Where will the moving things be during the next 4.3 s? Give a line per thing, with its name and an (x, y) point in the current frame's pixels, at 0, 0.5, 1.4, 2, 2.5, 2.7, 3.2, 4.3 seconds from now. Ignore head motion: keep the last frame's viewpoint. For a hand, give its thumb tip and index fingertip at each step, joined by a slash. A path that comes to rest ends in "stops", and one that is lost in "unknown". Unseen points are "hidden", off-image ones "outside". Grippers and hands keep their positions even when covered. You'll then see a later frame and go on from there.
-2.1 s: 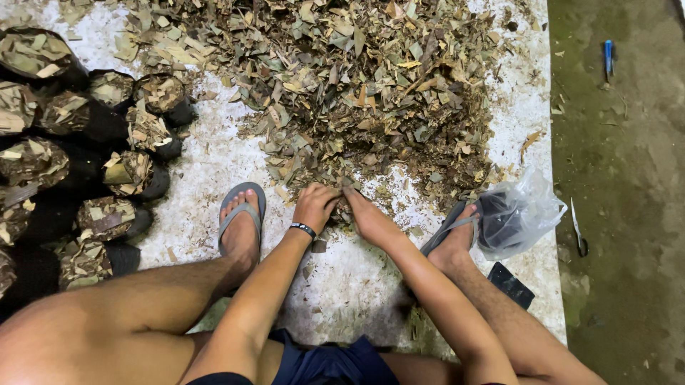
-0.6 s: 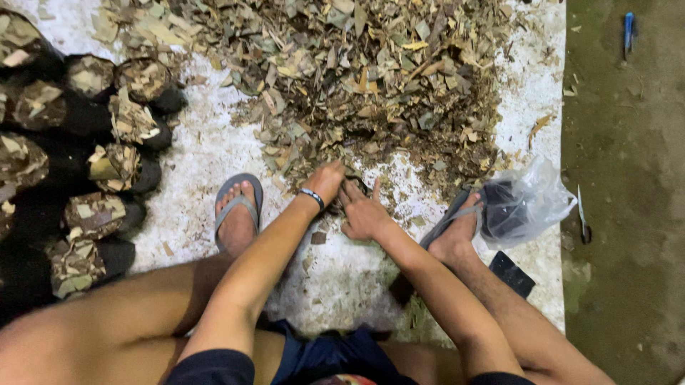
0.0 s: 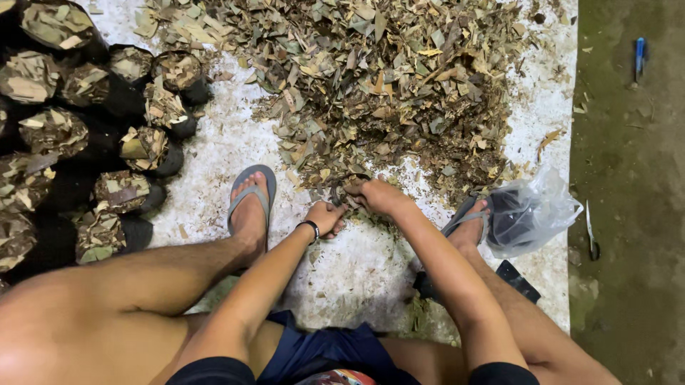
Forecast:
right hand: (357, 200)/(342, 188) (369, 207)/(341, 190) (358, 203)/(342, 189) (355, 213)/(344, 189) (353, 208)/(343, 188) (352, 202)/(341, 185) (354, 207)/(345, 191) (348, 214)/(347, 192)

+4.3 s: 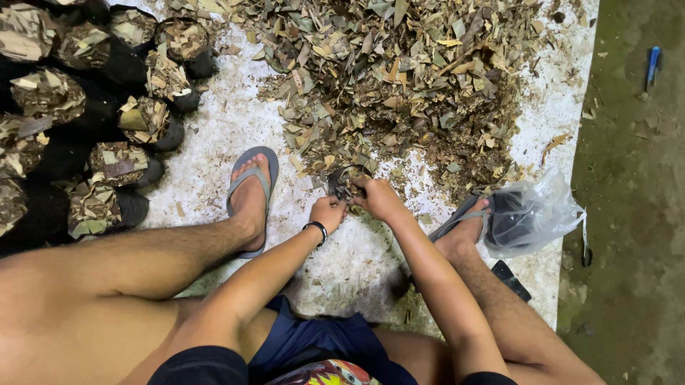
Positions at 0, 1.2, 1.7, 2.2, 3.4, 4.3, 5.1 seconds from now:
left hand: (345, 201)/(346, 210) (337, 191)/(327, 195) (337, 194)/(329, 197) (342, 169)/(342, 165) (351, 174)/(345, 166) (353, 167)/(346, 164) (354, 167)/(346, 159)
right hand: (353, 202)/(354, 180) (362, 208)/(341, 186) (352, 208)/(338, 189) (365, 194)/(361, 170) (396, 171)/(396, 158) (420, 162)/(446, 145) (441, 177)/(438, 160)

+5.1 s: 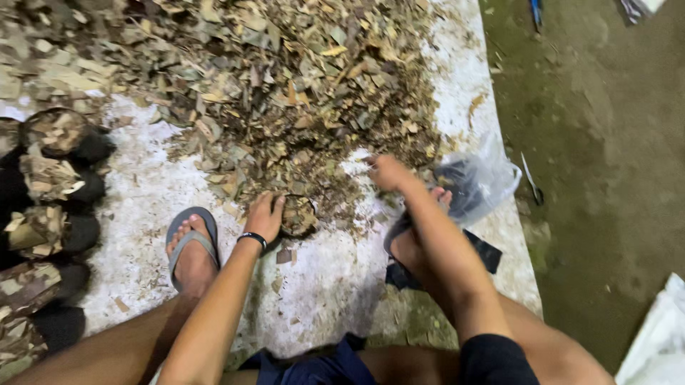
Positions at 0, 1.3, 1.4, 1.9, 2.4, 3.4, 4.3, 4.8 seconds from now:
grey flip-flop: (402, 227) (422, 200) (433, 200) (406, 207) (418, 197) (401, 189) (406, 172) (419, 187)
left hand: (282, 198)/(273, 192) (270, 193)/(259, 183) (266, 194)/(254, 182) (268, 195)/(255, 184) (270, 197)/(258, 186) (314, 195)/(308, 184) (372, 232)/(371, 200) (389, 197)/(400, 175)
right hand: (371, 175)/(363, 159) (451, 160)/(462, 154) (462, 158)/(474, 148) (435, 180)/(443, 174) (465, 180)/(456, 169) (443, 170)/(448, 161) (450, 166)/(453, 154) (464, 174)/(467, 159)

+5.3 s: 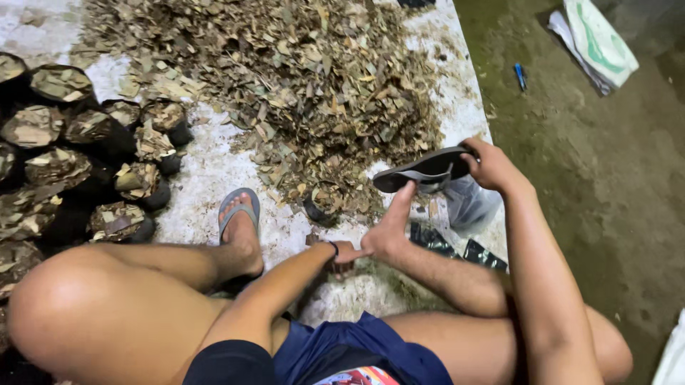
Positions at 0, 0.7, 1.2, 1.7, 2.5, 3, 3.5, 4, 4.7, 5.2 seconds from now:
small black planting bag of leaf mulch: (323, 204) (323, 204) (323, 204) (323, 204) (323, 204) (308, 199) (308, 196) (305, 192) (305, 195) (311, 194)
grey flip-flop: (424, 171) (399, 205) (400, 216) stops
left hand: (370, 254)/(351, 264) (346, 278)/(335, 273) (353, 174)/(353, 171) (305, 170)/(305, 170) (306, 187)/(300, 185) (297, 193)/(297, 194) (298, 193)/(293, 197) (297, 195)/(285, 192) (298, 205)/(285, 208) (299, 198)/(291, 191)
right hand: (464, 154)/(462, 144) (432, 173)/(430, 176) (374, 210)/(376, 174) (354, 185)/(363, 165) (345, 178)/(344, 172) (323, 193)/(302, 178) (318, 210)/(302, 185) (319, 213)/(302, 193) (322, 205)/(300, 198) (323, 197)/(314, 183)

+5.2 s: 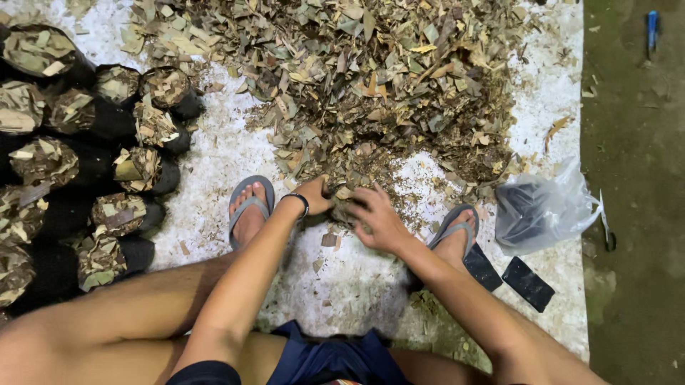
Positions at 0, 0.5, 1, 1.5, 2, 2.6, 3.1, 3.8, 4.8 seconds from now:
small black planting bag of leaf mulch: (345, 204) (355, 206) (352, 206) (355, 203) stops
left hand: (331, 204)/(324, 189) (349, 223)/(332, 195) (344, 191)/(343, 184) (347, 189)/(348, 182) (347, 192)/(348, 187) (350, 187)/(345, 185) (342, 201)/(337, 201) (348, 199)/(335, 201) (345, 195)/(340, 195)
right hand: (356, 220)/(348, 202) (377, 207)/(380, 187) (345, 228)/(367, 192) (343, 226)/(359, 191) (342, 227)/(361, 193) (374, 231)/(357, 216) (365, 227)/(358, 207) (355, 237)/(352, 203) (365, 226)/(357, 204)

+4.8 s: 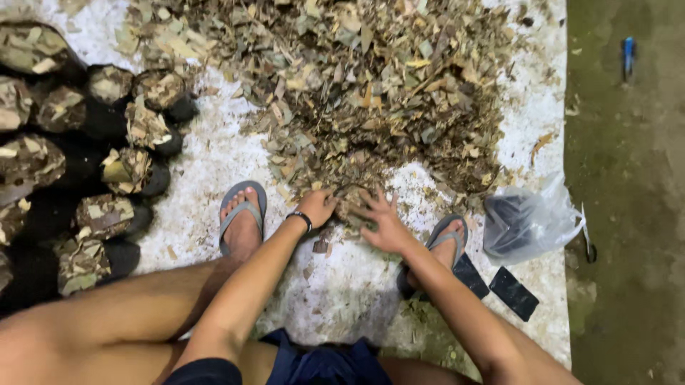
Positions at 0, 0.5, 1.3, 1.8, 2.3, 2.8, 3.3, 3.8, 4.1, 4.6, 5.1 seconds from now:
small black planting bag of leaf mulch: (352, 206) (349, 206) (351, 205) (358, 208) (355, 206) (356, 204) (342, 206) stops
left hand: (338, 198)/(333, 198) (340, 191)/(329, 192) (341, 195)/(332, 191) (345, 199)/(334, 190) (347, 184)/(352, 179) (357, 185)/(361, 183) (337, 182)/(336, 180) (329, 204)/(328, 202) (331, 207)/(326, 202) (333, 204)/(330, 205) (327, 192)/(320, 180)
right hand: (358, 229)/(350, 207) (345, 233)/(343, 199) (350, 227)/(343, 209) (381, 210)/(378, 201) (352, 228)/(366, 197) (345, 225)/(365, 196) (346, 217)/(352, 194) (349, 230)/(345, 208) (347, 234)/(339, 207) (341, 246)/(335, 209) (352, 226)/(348, 202)

